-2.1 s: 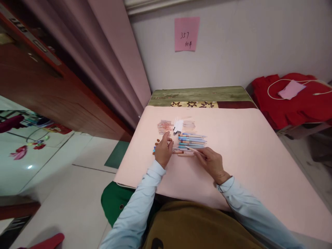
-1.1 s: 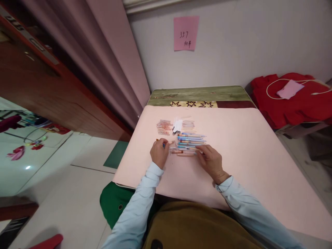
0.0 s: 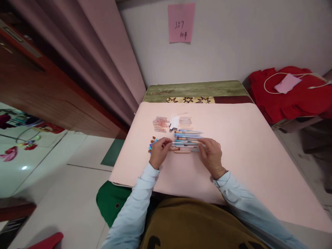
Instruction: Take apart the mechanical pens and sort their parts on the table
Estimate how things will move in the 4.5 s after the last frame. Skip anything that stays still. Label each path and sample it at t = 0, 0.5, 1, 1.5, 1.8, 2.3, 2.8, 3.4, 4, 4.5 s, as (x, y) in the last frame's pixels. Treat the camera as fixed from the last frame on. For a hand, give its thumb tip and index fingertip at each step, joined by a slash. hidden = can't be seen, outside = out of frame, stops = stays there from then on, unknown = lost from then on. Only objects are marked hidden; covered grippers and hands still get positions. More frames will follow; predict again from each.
light blue mechanical pen: hidden hidden hidden hidden (188, 141) (178, 151) (176, 150) (177, 148) (180, 149) (195, 146)
light blue pen tip section: hidden hidden hidden hidden hidden (169, 144) (169, 142) (167, 140) (167, 138) (171, 140)
left hand: (172, 143)/(173, 143) (178, 149)/(179, 148) (175, 156)/(178, 154) (165, 151)/(166, 149) (168, 151)/(167, 148) (176, 145)/(177, 143) (176, 147)/(179, 148) (175, 143)/(178, 145) (175, 140)/(177, 143) (175, 143)/(173, 142)
right hand: (199, 144)/(198, 141) (196, 146)/(194, 144) (195, 157)/(193, 152) (194, 144)/(193, 144) (195, 144)/(195, 144) (186, 152)/(183, 162) (183, 154)/(186, 166) (179, 156)/(183, 156) (183, 154)/(188, 155) (196, 147)/(197, 145)

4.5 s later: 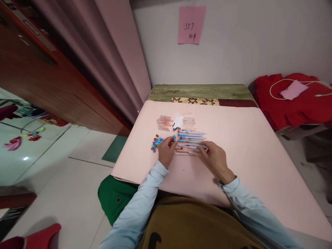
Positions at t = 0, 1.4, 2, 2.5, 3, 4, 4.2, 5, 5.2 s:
light blue mechanical pen: (198, 146) (181, 168) (187, 145) hidden hidden hidden hidden hidden hidden
light blue pen tip section: (174, 138) (163, 138) (172, 142) (174, 137) (176, 137) hidden hidden hidden hidden
light blue mechanical pen: hidden hidden hidden hidden (192, 138) (185, 146) (185, 148) (187, 148) (188, 147)
left hand: (178, 142)/(177, 140) (168, 142)/(164, 136) (172, 146)/(171, 145) (174, 145)/(174, 141) (173, 144)/(174, 141) (184, 143)/(184, 139) (183, 144)/(183, 141) (184, 141)/(183, 140) (185, 140)/(184, 140)
right hand: (199, 146)/(200, 145) (187, 167)/(186, 169) (194, 150)/(192, 147) (200, 142)/(199, 141) (200, 142)/(200, 142) (192, 148)/(189, 158) (190, 149)/(190, 161) (190, 146)/(187, 156) (186, 153)/(193, 152)

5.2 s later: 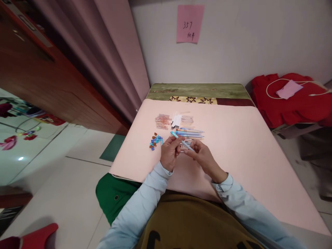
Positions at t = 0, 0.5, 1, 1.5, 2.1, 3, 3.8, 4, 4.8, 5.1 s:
light blue mechanical pen: (186, 145) (188, 143) (189, 139) (192, 139) (206, 142) hidden hidden hidden hidden hidden
periwinkle pen tip section: hidden hidden hidden hidden hidden (179, 128) (176, 132) (175, 133) (174, 132) (169, 132)
left hand: (183, 138)/(182, 138) (184, 136)/(183, 136) (181, 135)/(178, 135) (178, 137)/(175, 130) (173, 136)/(170, 135) (182, 137)/(179, 133) (184, 136)/(183, 136) (184, 136)/(183, 137) (182, 134)/(181, 135) (178, 134)/(177, 135)
right hand: (184, 150)/(191, 149) (186, 145)/(190, 147) (191, 140)/(191, 143) (194, 140)/(194, 139) (205, 142)/(203, 140) (194, 140)/(193, 140) (191, 140)/(185, 150) (187, 146)/(190, 147) (189, 138)/(187, 148) (187, 143)/(190, 144)

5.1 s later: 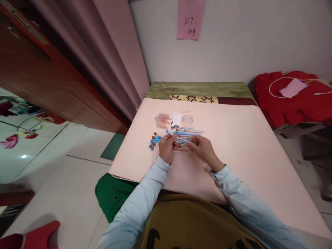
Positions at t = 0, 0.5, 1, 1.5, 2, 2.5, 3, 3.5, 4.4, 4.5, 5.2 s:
periwinkle blue mechanical pen: (184, 140) (193, 139) (203, 137) (201, 139) (196, 140) (190, 140) hidden hidden hidden hidden hidden
left hand: (178, 134)/(176, 136) (173, 138)/(174, 136) (175, 138)/(169, 126) (179, 136)/(173, 125) (174, 138)/(171, 130) (172, 142)/(172, 137) (174, 145)/(176, 140) (174, 145)/(175, 141) (187, 136)/(185, 133) stops
right hand: (187, 143)/(190, 144) (195, 139)/(196, 138) (207, 138)/(206, 137) (204, 140)/(204, 140) (199, 142)/(197, 141) (200, 137)/(201, 139) (199, 138)/(201, 140) (199, 138)/(199, 138) (190, 140)/(191, 150) (189, 141)/(191, 149) (192, 139)/(190, 146)

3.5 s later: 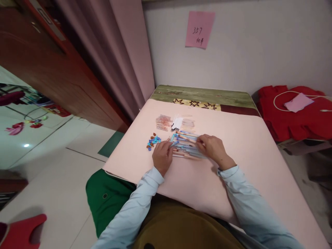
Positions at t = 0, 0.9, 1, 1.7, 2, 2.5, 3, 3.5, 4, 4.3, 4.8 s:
peach mechanical pen: hidden (184, 142) (183, 141) (185, 142) (187, 143) (187, 143) (193, 142) (192, 143) (199, 144) (196, 141) (184, 142)
peach pen tip section: hidden (176, 136) (176, 135) (176, 135) (177, 136) (176, 135) (172, 137) (167, 136) (163, 139) (161, 140) hidden
left hand: (171, 147)/(173, 144) (185, 139)/(183, 137) (184, 139)/(183, 137) (185, 138)/(183, 137) (186, 137)/(184, 137) (185, 136)/(184, 136) (178, 140)/(171, 128) (173, 139)/(169, 135) (170, 141)/(168, 139) (166, 140)/(162, 139) (169, 143)/(168, 142)
right hand: (198, 143)/(198, 143) (188, 144)/(188, 154) (187, 144)/(188, 153) (190, 143)/(188, 151) (187, 148)/(191, 147) (187, 147)/(192, 147) (192, 143)/(193, 143) (191, 144)/(190, 141) (197, 145)/(196, 145) (196, 143)/(196, 143) (197, 141)/(196, 141)

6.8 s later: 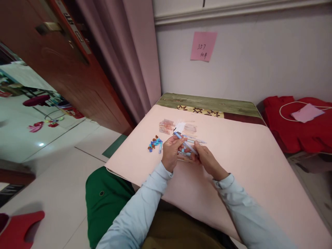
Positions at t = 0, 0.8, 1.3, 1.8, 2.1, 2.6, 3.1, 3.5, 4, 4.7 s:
blue mechanical pen: (186, 144) (187, 143) (194, 145) (197, 143) (200, 142) (192, 146) hidden hidden hidden hidden
blue pen tip section: (177, 135) (176, 135) (172, 134) (170, 136) (170, 137) hidden hidden hidden hidden hidden
lavender mechanical pen: hidden hidden hidden hidden hidden hidden (191, 137) (185, 144) stops
left hand: (187, 139)/(184, 137) (184, 138)/(183, 137) (180, 137)/(177, 138) (172, 140)/(170, 130) (173, 140)/(168, 133) (172, 141)/(171, 139) (172, 139)/(172, 138) (184, 140)/(184, 139) (184, 140)/(183, 140) (186, 138)/(185, 138)
right hand: (194, 142)/(189, 156) (189, 146)/(190, 150) (191, 147)/(193, 148) (197, 145)/(195, 142) (200, 143)/(199, 139) (198, 146)/(196, 147) (199, 144)/(199, 142) (190, 145)/(188, 153) (186, 150)/(189, 155) (191, 145)/(189, 150)

